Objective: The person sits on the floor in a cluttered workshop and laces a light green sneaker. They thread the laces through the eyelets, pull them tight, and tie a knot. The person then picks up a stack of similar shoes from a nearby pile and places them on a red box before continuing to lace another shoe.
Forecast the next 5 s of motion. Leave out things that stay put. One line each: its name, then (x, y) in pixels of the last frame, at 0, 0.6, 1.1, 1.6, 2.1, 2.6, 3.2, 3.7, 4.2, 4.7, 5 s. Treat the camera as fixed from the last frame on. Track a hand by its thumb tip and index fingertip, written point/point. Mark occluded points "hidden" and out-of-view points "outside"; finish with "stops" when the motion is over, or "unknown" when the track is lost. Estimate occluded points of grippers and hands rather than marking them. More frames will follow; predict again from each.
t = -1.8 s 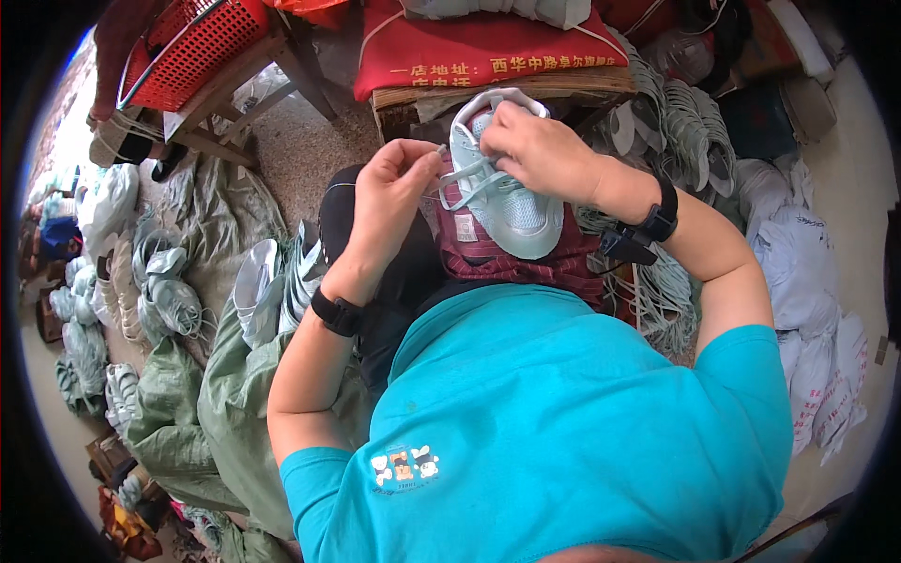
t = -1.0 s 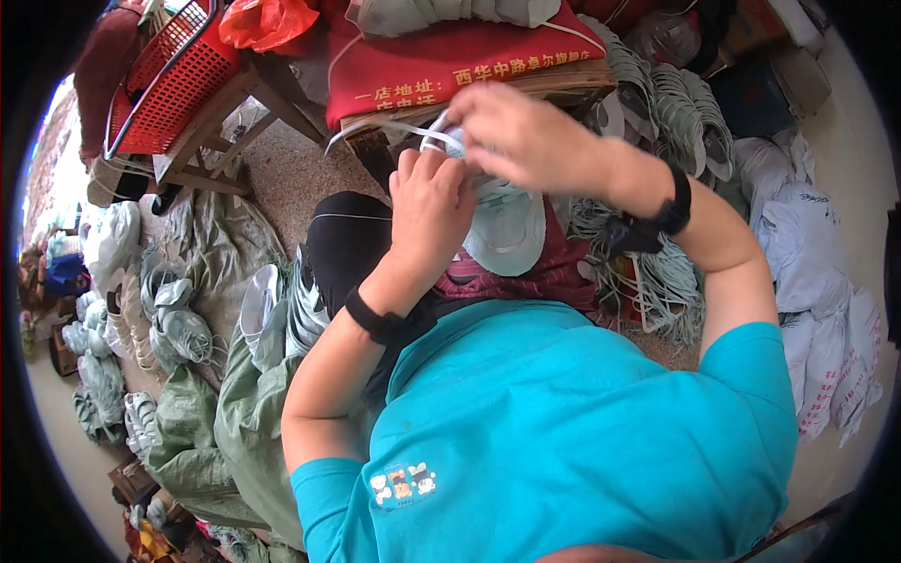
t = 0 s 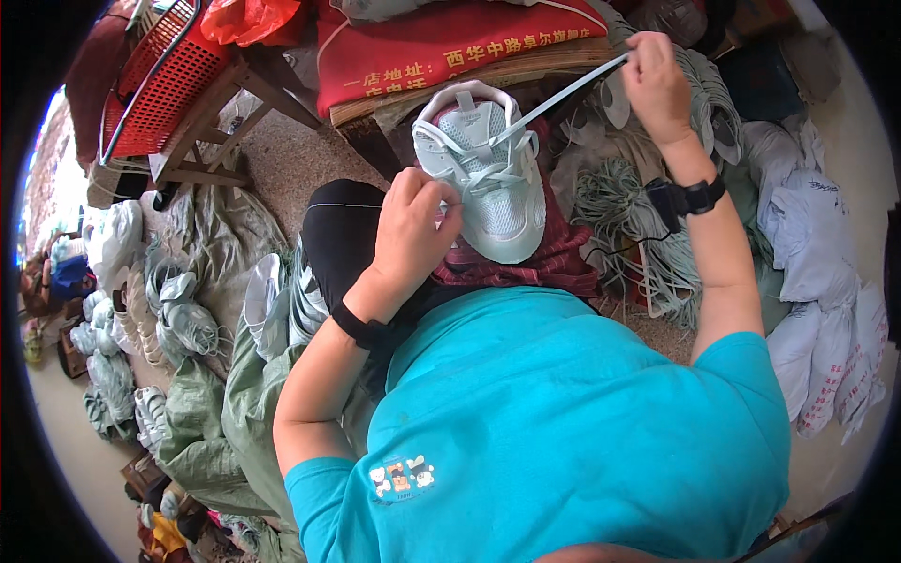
light green shoelace: (504, 144) (497, 152) (470, 157) (458, 157) (468, 158) (473, 159) (475, 162) (478, 163) (475, 165) (475, 173) (467, 168)
left hand: (449, 209)/(451, 197) (435, 163)/(420, 152) (406, 166)/(398, 155) (309, 201)/(315, 188) (299, 223)/(301, 211) (252, 220)/(261, 210) (272, 191)/(262, 177) (437, 165)/(436, 171) (434, 168)/(421, 167) (431, 166)/(442, 141) (428, 166)/(429, 146)
right hand: (633, 58)/(635, 45) (654, 79)/(654, 70) (516, 177)/(518, 167) (506, 152)/(504, 141) (523, 131)/(523, 129) (587, 112)/(585, 115) (607, 104)/(601, 89) (521, 144)/(527, 148) (514, 142)/(516, 133) (529, 136)/(506, 119) (525, 139)/(518, 121)

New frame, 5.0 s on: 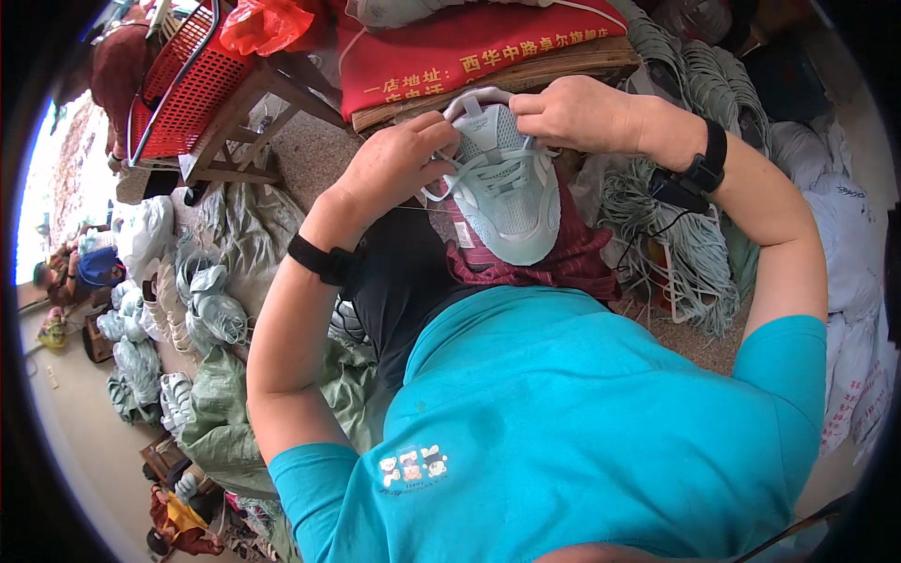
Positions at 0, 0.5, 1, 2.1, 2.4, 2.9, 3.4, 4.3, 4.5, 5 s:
light green sneaker upper: (503, 179) (500, 181) (501, 198) (501, 178) stops
light green shoelace: (489, 170) (494, 173) (450, 181) (495, 160) stops
left hand: (447, 170)/(448, 150) (461, 142)/(464, 155) (466, 140)/(472, 127) (428, 159)/(439, 167) (432, 169)/(440, 177) (450, 167)/(437, 175) (447, 160)/(446, 141) (320, 233)/(319, 234) (377, 272)/(381, 260) (319, 254)/(326, 254)
right hand: (543, 142)/(536, 124) (499, 138)/(512, 142) (436, 162)/(435, 165) (549, 123)/(542, 120) (534, 127)/(530, 125) (545, 127)/(519, 112) (529, 134)/(528, 127) (510, 99)/(509, 102) (512, 115)/(514, 116) (502, 120)/(503, 117)

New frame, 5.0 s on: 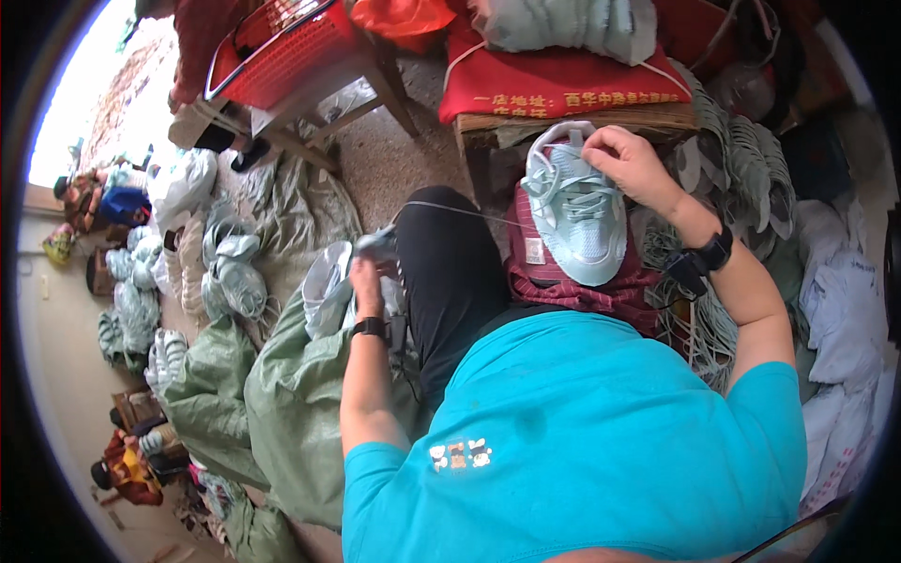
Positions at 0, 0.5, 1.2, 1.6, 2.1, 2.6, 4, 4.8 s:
light green sneaker upper: (577, 204) (583, 208) (594, 286) hidden hidden hidden hidden hidden
light green sneaker upper: (377, 251) (399, 90) (574, 177) (581, 203) (577, 192) (553, 202) (583, 197) (583, 197)
light green shoelace: hidden hidden hidden hidden hidden hidden (633, 262) (613, 240)
left hand: (367, 248)/(373, 251) (363, 111)/(343, 95) (564, 149)/(540, 114) (582, 178)/(552, 132) (586, 146)/(553, 124) (546, 151)/(522, 135) (633, 278)/(640, 263) (615, 253)/(605, 262)
right hand: (588, 156)/(588, 153) (600, 140)/(586, 141) (618, 126)/(617, 108) (597, 153)/(602, 118) (603, 129)/(596, 125) (608, 170)/(606, 150) (660, 262)/(660, 258) (622, 242)/(603, 228)

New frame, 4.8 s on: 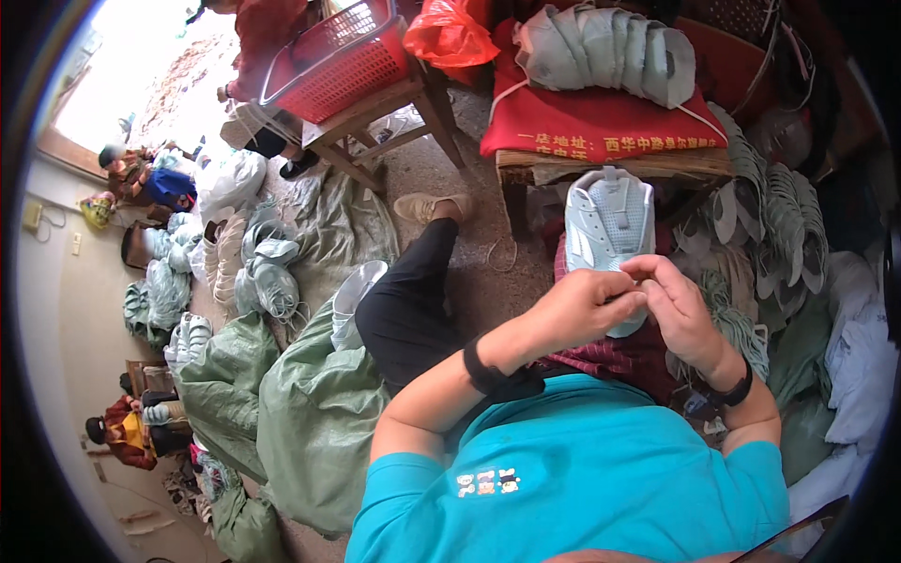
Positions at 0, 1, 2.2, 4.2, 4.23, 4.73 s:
light green shoelace: (638, 286) (639, 252) (631, 257) (611, 250) stops
left hand: (637, 299)/(627, 308) (613, 278)/(617, 249) (611, 278)/(611, 255) (595, 258)/(590, 282) (594, 256)/(590, 279) (588, 252)/(579, 267)
right hand: (646, 289)/(629, 273) (640, 253)/(644, 245) (627, 255)/(627, 250) (661, 261)/(645, 266) (656, 256)/(640, 260) (699, 247)/(692, 240)

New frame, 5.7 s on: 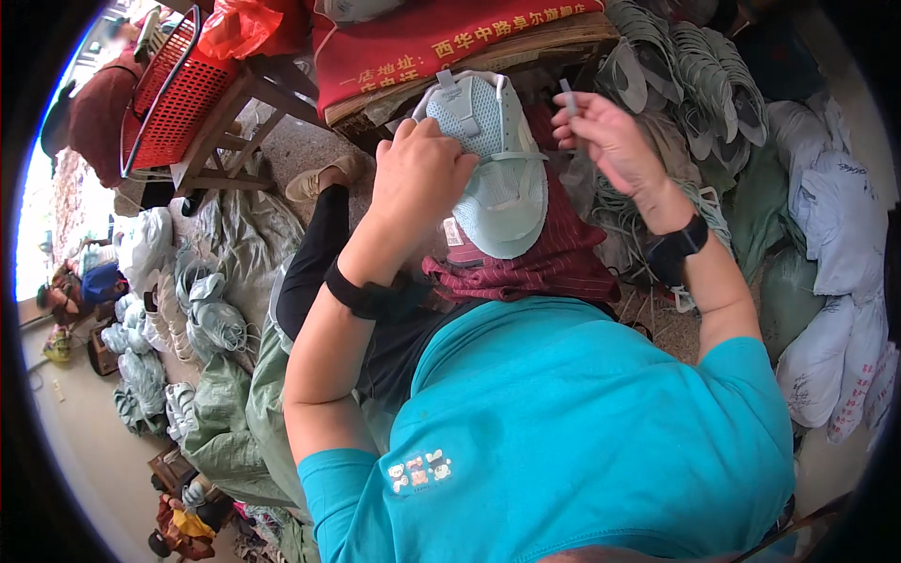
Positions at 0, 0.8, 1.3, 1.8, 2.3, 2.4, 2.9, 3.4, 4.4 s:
light green shoelace: (507, 156) (498, 156) (514, 153) (489, 151) (471, 151) (475, 161) (464, 149) (577, 240) (465, 152)
left hand: (463, 162)/(450, 164) (480, 105)/(494, 123) (493, 144)/(493, 144) (473, 128)/(483, 139) (448, 105)/(452, 111) (463, 106)/(469, 113) (419, 117)/(438, 110) (572, 304)/(561, 335) (396, 26)/(467, 94)
right hand: (574, 117)/(561, 104) (523, 154)/(524, 145) (534, 152)/(516, 127) (507, 147)/(511, 138) (478, 107)/(472, 112) (476, 121)/(465, 110) (468, 90)/(451, 88) unknown

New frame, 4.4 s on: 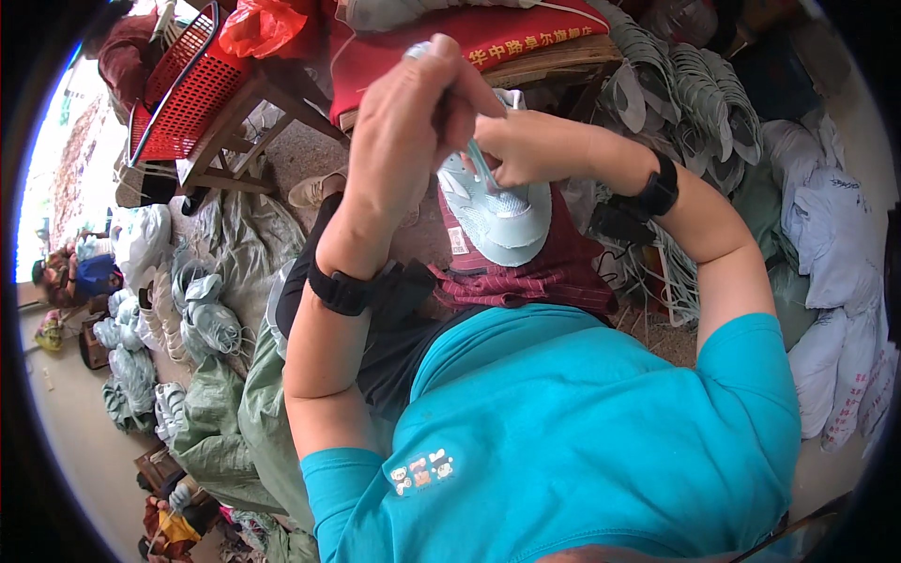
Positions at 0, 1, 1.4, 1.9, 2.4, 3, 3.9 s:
light green shoelace: (480, 163) (498, 156) (493, 159) (485, 166) (504, 164) (498, 167) (494, 167)
left hand: (432, 39)/(491, 108) (207, 147)/(224, 136) (187, 247)/(186, 236) (358, 176)/(366, 166) (463, 175)/(469, 185) (475, 165)/(456, 185) (468, 152)/(458, 163)
right hand: (493, 179)/(478, 161) (607, 22)/(621, 52) (718, 79)/(719, 85) (582, 126)/(568, 133) (528, 156)/(543, 171) (521, 163)/(544, 157) (516, 148)/(524, 138)

